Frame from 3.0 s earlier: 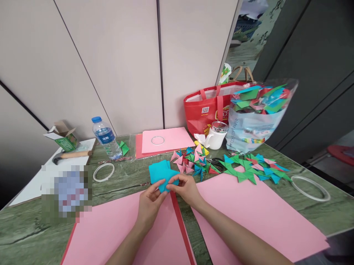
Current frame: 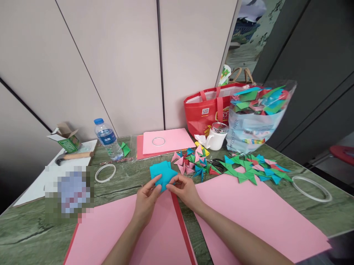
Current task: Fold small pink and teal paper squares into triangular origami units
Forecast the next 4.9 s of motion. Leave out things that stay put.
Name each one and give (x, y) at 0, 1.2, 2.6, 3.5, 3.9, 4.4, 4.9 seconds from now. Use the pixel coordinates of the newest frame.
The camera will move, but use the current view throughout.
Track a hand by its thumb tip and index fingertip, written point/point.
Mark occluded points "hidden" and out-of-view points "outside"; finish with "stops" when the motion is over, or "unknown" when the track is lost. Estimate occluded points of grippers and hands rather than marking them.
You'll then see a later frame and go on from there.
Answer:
teal paper origami unit: (166, 180) (167, 181) (171, 189) (172, 192) (172, 193) (171, 191) (175, 203)
right hand: (167, 186)/(170, 186) (167, 190)/(169, 185) (169, 192)/(168, 186) (168, 196)/(164, 187) (168, 196)/(165, 187) (169, 193)/(165, 187) (167, 198)/(165, 183)

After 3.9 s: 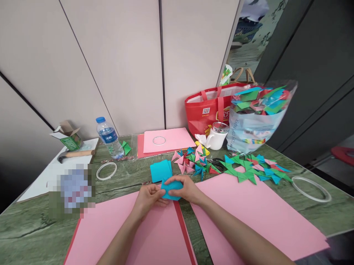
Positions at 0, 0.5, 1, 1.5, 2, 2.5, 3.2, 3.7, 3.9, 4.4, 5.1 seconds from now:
teal paper origami unit: (172, 191) (172, 190) (175, 201) (176, 205) (173, 198) (162, 182) (163, 182) (163, 181) stops
left hand: (168, 190)/(163, 195) (164, 185)/(166, 192) (172, 196)/(171, 204) (172, 197)/(170, 206) (168, 189)/(168, 196) (157, 181)/(152, 169) (161, 186)/(162, 173) (163, 188)/(164, 176) (167, 189)/(164, 176) stops
right hand: (169, 194)/(165, 186) (169, 192)/(166, 185) (167, 196)/(166, 182) (169, 190)/(166, 185) (171, 180)/(170, 169) (166, 199)/(162, 182) (166, 191)/(169, 188) (166, 187)/(172, 184) (166, 186)/(172, 181) stops

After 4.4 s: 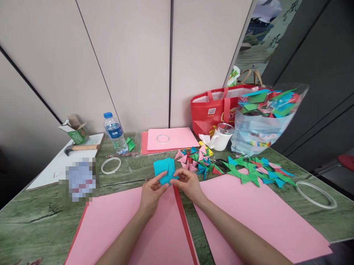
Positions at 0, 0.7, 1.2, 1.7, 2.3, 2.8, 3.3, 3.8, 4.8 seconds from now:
left hand: (170, 184)/(167, 171) (170, 185)/(166, 171) (171, 186)/(165, 172) (169, 185)/(163, 170) (172, 187)/(166, 170) (170, 185)/(164, 169) (167, 181)/(157, 165) (165, 181)/(165, 181) (164, 183)/(167, 179)

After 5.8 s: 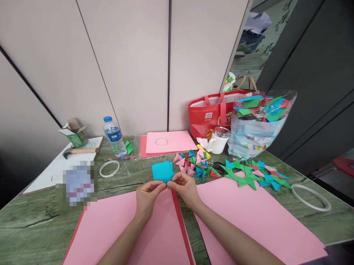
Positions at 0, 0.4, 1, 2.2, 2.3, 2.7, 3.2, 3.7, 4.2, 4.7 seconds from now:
teal paper origami unit: (166, 178) (166, 178) (167, 177) (165, 181) (165, 183) (163, 186) (169, 184) (166, 183) stops
left hand: (165, 185)/(163, 184) (165, 184)/(162, 182) (165, 184)/(163, 182) (166, 186)/(164, 187) (165, 186)/(164, 188) (163, 183)/(163, 183) (163, 182)/(166, 175) (166, 188)/(164, 180) (165, 184)/(164, 185) (170, 187)/(169, 190)
right hand: (168, 183)/(171, 183) (168, 183)/(174, 179) (167, 184)/(169, 180) (166, 188)/(169, 184) (167, 186)/(170, 183) (166, 186)/(169, 180) (171, 179)/(170, 175) (168, 190)/(167, 179) (169, 183)/(168, 179) (169, 181)/(171, 179)

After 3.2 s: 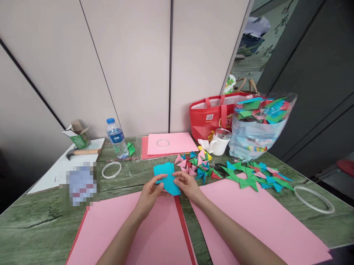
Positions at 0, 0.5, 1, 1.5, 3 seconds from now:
left hand: (165, 183)/(168, 176) (168, 189)/(166, 181) (168, 185)/(166, 186) (172, 188)/(171, 191) (170, 188)/(167, 190)
right hand: (173, 180)/(172, 177) (170, 192)/(169, 180) (170, 184)/(170, 181) (171, 182)/(172, 180) (170, 189)/(170, 184)

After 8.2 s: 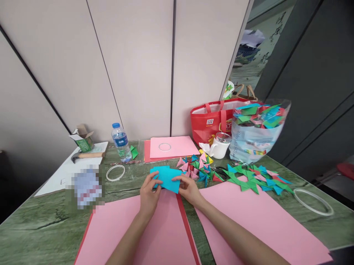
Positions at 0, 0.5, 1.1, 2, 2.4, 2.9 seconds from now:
teal paper square: (169, 180) (170, 181) (171, 182) (170, 187) stops
left hand: (160, 185)/(163, 184) (164, 180)/(164, 173) (171, 186)/(165, 174) (169, 185)/(166, 181) stops
right hand: (175, 189)/(172, 181) (175, 189)/(173, 188) (176, 185)/(179, 173) (175, 185)/(176, 182) stops

